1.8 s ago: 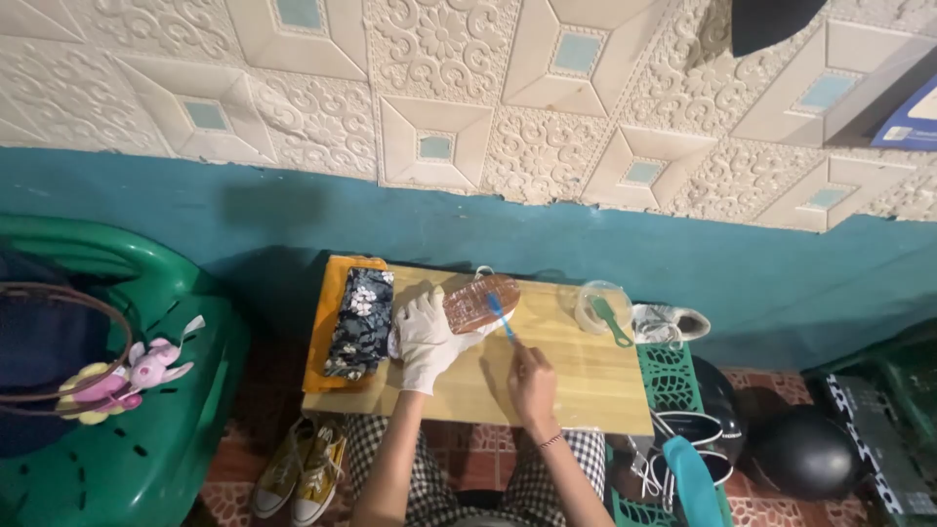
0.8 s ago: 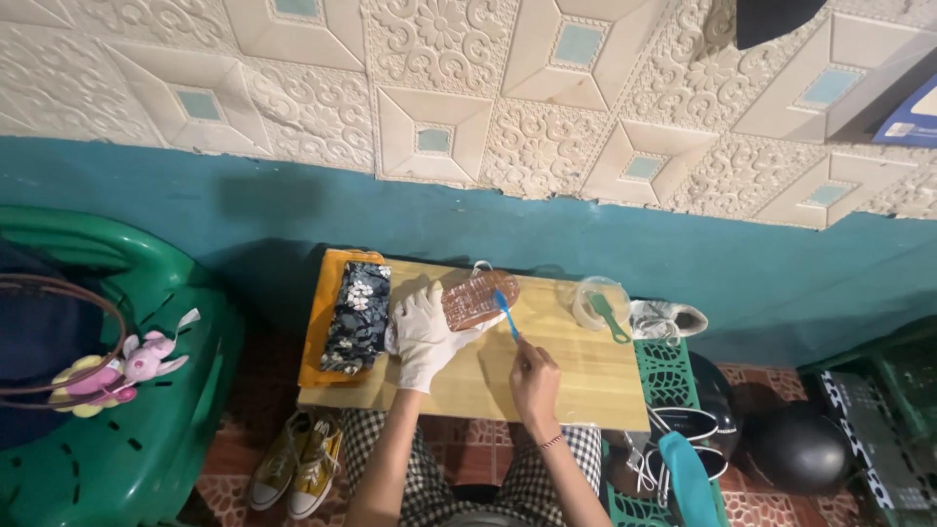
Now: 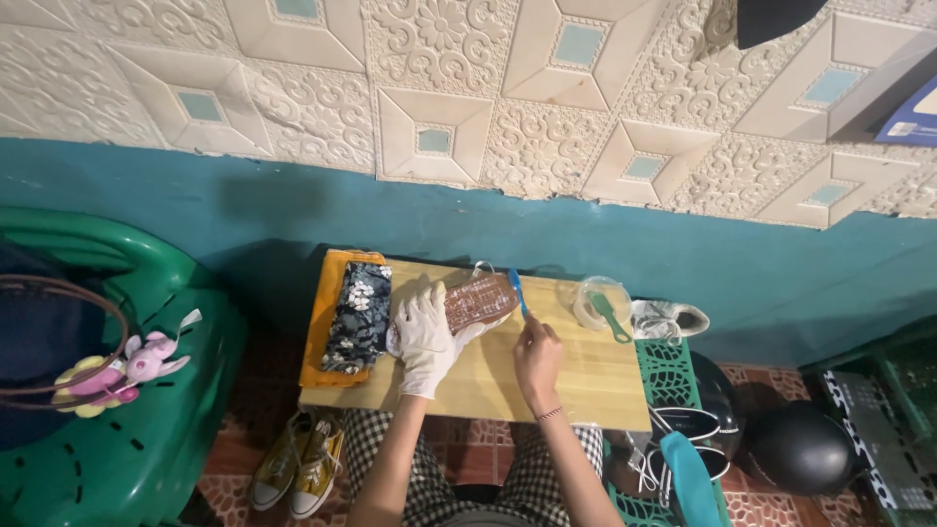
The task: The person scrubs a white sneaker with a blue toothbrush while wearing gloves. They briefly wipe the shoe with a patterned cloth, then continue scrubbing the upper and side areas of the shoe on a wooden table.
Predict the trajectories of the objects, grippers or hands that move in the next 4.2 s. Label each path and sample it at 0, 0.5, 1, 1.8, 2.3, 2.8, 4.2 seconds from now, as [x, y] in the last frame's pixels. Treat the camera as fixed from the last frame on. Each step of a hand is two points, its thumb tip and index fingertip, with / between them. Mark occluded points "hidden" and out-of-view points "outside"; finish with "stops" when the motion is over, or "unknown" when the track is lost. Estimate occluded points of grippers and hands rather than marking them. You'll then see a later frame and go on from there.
blue toothbrush: [523, 302] [504, 304] [478, 315] [486, 310] [515, 302] [509, 307] [476, 322]
right hand: [530, 330]/[524, 315] [515, 334]/[507, 318] [491, 342]/[481, 329] [497, 340]/[488, 327] [527, 331]/[519, 317] [520, 339]/[513, 325] [493, 353]/[483, 340]

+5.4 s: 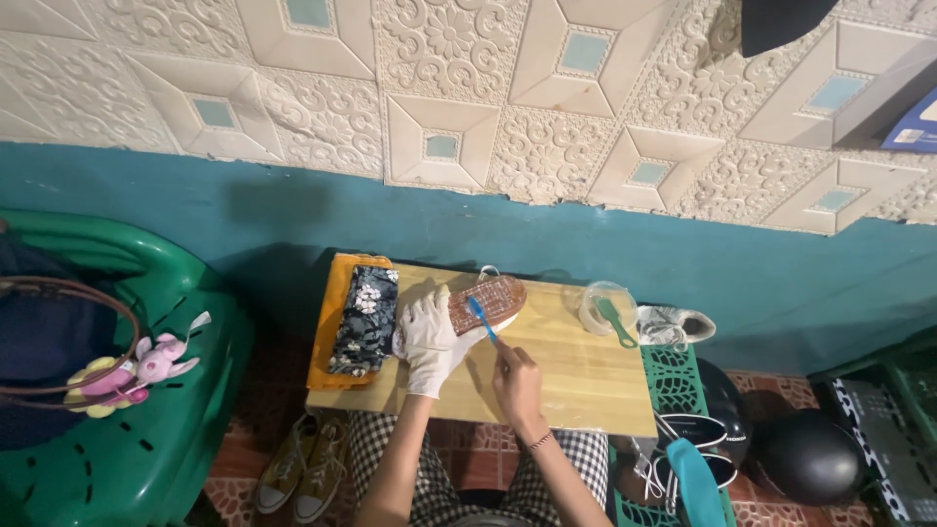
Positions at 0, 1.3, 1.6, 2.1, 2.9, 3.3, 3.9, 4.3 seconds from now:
blue toothbrush: [488, 326] [523, 312] [482, 318] [528, 312] [528, 319] [501, 321] [484, 319] [512, 315]
left hand: [485, 333]/[444, 286] [481, 336]/[443, 286] [483, 333]/[444, 287] [480, 338]/[443, 287] [485, 334]/[444, 287] [484, 342]/[441, 288] [464, 338]/[449, 291] [479, 315]/[459, 304]
right hand: [502, 357]/[492, 342] [533, 345]/[526, 331] [495, 349]/[488, 334] [535, 342]/[529, 328] [535, 351]/[530, 338] [509, 354]/[503, 343] [492, 355]/[485, 345] [519, 349]/[513, 335]

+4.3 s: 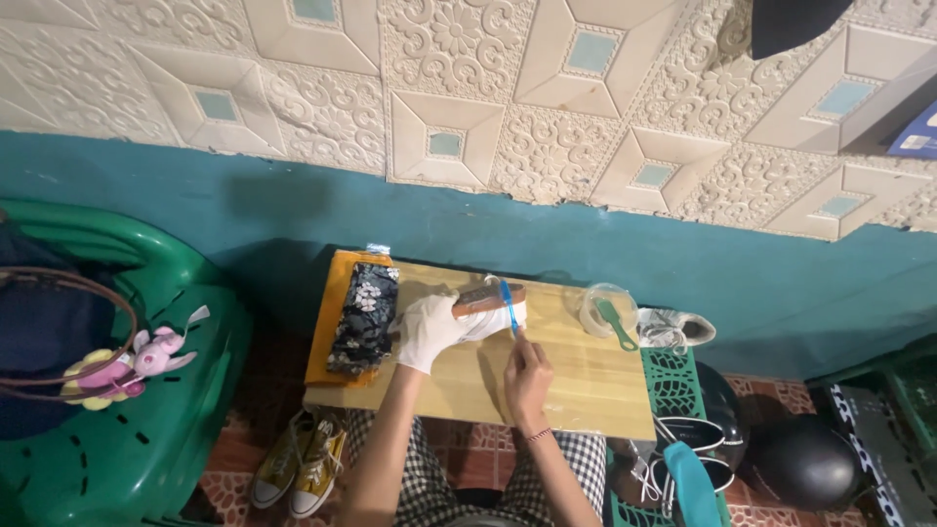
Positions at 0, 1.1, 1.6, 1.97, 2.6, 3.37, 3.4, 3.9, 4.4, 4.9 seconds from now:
blue toothbrush: [512, 313] [528, 307] [521, 307] [516, 310] [507, 310] [506, 304] [506, 303] [473, 309] [471, 310] [494, 306]
left hand: [479, 313]/[459, 302] [477, 301]/[460, 296] [480, 300]/[460, 291] [482, 300]/[462, 289] [455, 323]/[427, 284] [467, 331]/[441, 306] stops
right hand: [519, 348]/[513, 334] [527, 339]/[526, 330] [519, 340]/[514, 331] [514, 344]/[511, 333] [510, 344]/[506, 334] [535, 309]/[525, 312] [538, 308]/[528, 310] [509, 309]/[499, 308] [506, 304]/[494, 308] [527, 304]/[516, 307]

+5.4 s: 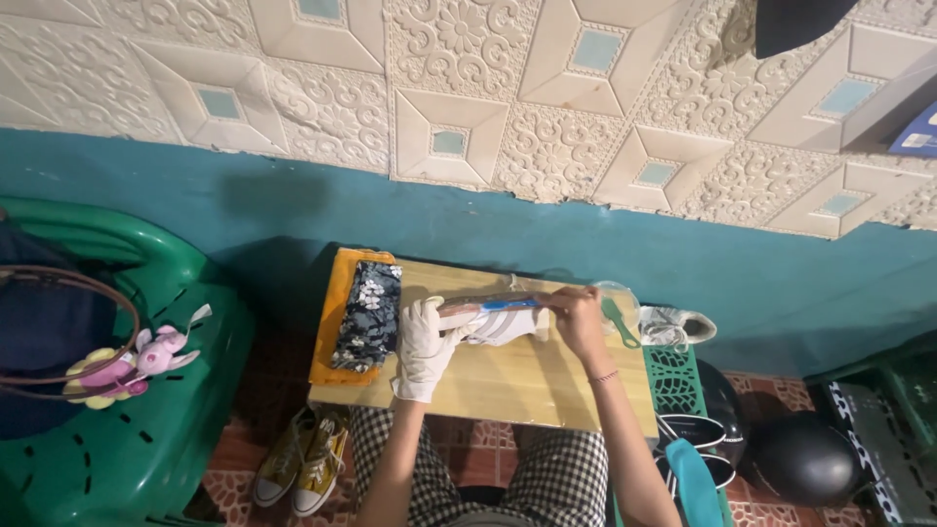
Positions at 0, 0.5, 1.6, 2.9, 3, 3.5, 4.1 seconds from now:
blue toothbrush: [517, 305] [515, 306] [511, 307] [539, 306] [533, 306] [543, 304] [546, 303]
left hand: [472, 327]/[440, 301] [473, 326]/[441, 301] [474, 328]/[440, 301] [473, 325]/[475, 299] stops
right hand: [549, 304]/[538, 304] [546, 307]/[533, 304] [542, 310]/[531, 308] [570, 306]/[561, 308] [564, 305]/[555, 309] [570, 305]/[561, 305] [575, 301]/[568, 302]

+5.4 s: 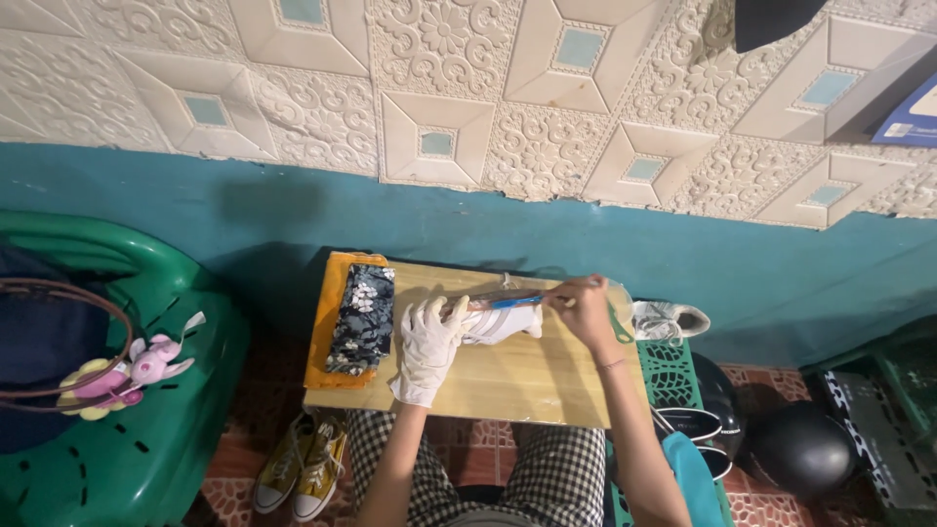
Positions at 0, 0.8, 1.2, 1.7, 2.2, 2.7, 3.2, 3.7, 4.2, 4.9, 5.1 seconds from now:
blue toothbrush: [524, 302] [527, 301] [523, 303] [530, 298] [532, 297] [522, 300] [484, 319] [472, 318] [499, 317] [507, 315] [482, 318]
right hand: [548, 300]/[543, 299] [547, 301]/[547, 299] [541, 303]/[538, 299] [547, 298]/[546, 296] [548, 296]/[548, 295] [539, 300]/[538, 296] [497, 351]/[491, 334] [479, 345]/[476, 335] [508, 346]/[503, 329] [509, 346]/[505, 331] [485, 352]/[481, 336]

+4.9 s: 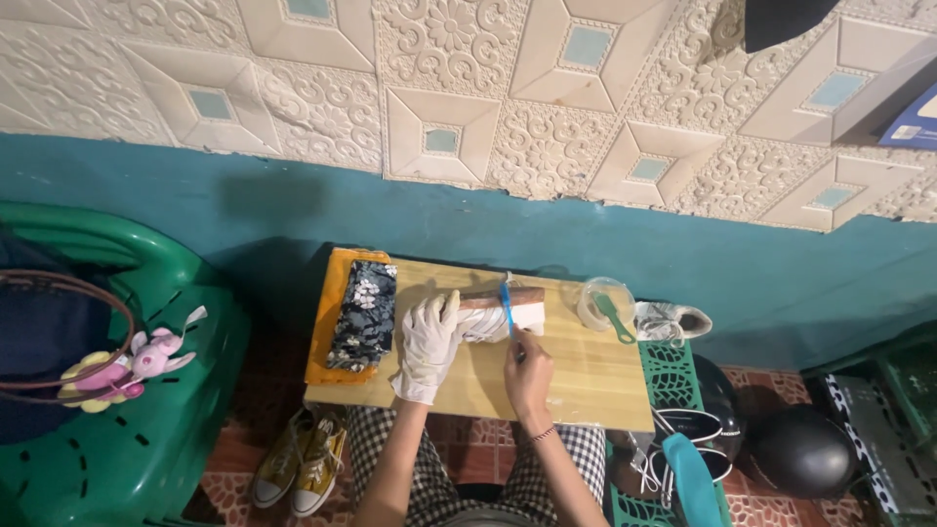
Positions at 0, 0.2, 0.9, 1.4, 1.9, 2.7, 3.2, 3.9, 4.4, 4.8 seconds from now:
blue toothbrush: [509, 315] [484, 318] [518, 316] [514, 312] [531, 308] [521, 308] [519, 313] [532, 310] stops
left hand: [465, 322]/[456, 290] [463, 321]/[456, 288] [457, 316]/[475, 297] stops
right hand: [511, 346]/[508, 331] [487, 351]/[483, 336] [519, 349]/[514, 335] [515, 345]/[512, 330] [530, 340]/[527, 325] [522, 340]/[517, 324] [520, 342]/[516, 327] [531, 341]/[526, 326] [527, 344]/[522, 330] [533, 340]/[531, 325]

